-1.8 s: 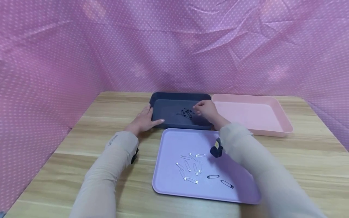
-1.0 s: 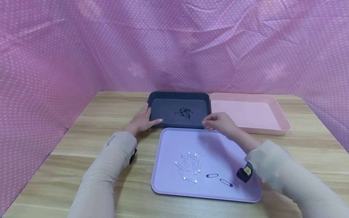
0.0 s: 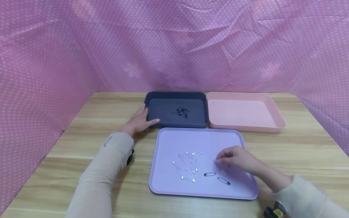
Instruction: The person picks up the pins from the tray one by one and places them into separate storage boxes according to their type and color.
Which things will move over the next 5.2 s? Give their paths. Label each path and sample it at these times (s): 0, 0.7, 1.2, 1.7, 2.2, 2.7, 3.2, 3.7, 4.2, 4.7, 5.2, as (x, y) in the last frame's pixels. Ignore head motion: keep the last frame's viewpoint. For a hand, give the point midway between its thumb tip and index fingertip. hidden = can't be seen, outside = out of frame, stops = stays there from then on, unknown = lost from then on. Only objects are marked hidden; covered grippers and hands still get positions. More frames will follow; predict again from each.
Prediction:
black safety pin: (224, 181) (224, 181) (222, 181) (222, 179) (220, 165) (212, 151) (203, 134) (195, 124) (186, 116) (182, 115) (181, 119)
right hand: (214, 161) (219, 178) (222, 181) (222, 179) (220, 167) (211, 152) (201, 133) (192, 123) (186, 115) (181, 114) (182, 115)

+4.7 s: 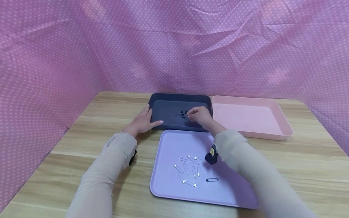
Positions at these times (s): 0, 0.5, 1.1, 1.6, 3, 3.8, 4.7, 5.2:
black safety pin: (212, 180) (212, 180) (212, 180) (212, 180) (212, 180) (212, 180) (213, 179) (208, 163)
right hand: (186, 116) (186, 118) (187, 116) (191, 115) (205, 144) (210, 173) (213, 178) (209, 163)

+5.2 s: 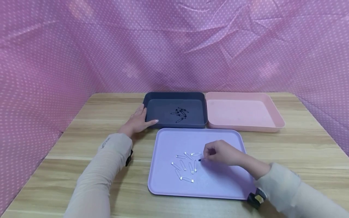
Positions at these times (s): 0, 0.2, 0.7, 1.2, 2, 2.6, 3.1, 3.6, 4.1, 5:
black safety pin: (203, 159) (200, 149) (193, 126) (185, 117) (182, 115) stops
right hand: (204, 159) (200, 149) (192, 127) (186, 117) (182, 114) (181, 114) (181, 113) (183, 111) (193, 110) (235, 108)

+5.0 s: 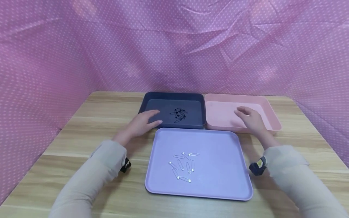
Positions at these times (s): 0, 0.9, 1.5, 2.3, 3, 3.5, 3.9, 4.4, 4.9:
silver safety pin: (178, 156) (178, 156) (178, 156) (179, 157) (181, 153) (190, 141) (200, 130) (211, 120) (222, 118)
left hand: (159, 116) (174, 147) (177, 153) (174, 157) (178, 152) (186, 142) (197, 131) (208, 119) (218, 118)
right hand: (234, 109) (259, 117) (260, 120) stops

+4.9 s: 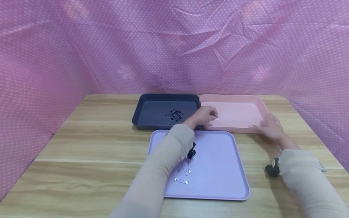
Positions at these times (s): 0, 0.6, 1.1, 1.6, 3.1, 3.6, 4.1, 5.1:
left hand: (213, 118) (216, 122) (215, 120) (217, 117) (198, 139) (184, 151) (180, 156) (181, 152)

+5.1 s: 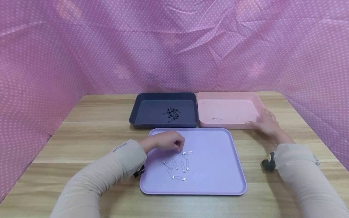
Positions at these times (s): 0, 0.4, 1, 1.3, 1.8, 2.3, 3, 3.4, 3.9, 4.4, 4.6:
silver safety pin: (182, 150) (190, 138) (203, 124) (205, 118) (211, 113) (216, 114) stops
left hand: (177, 149) (186, 138) (198, 125) (201, 119) (207, 114) (213, 115) (213, 116) (212, 115) (212, 114) (210, 115) (206, 116)

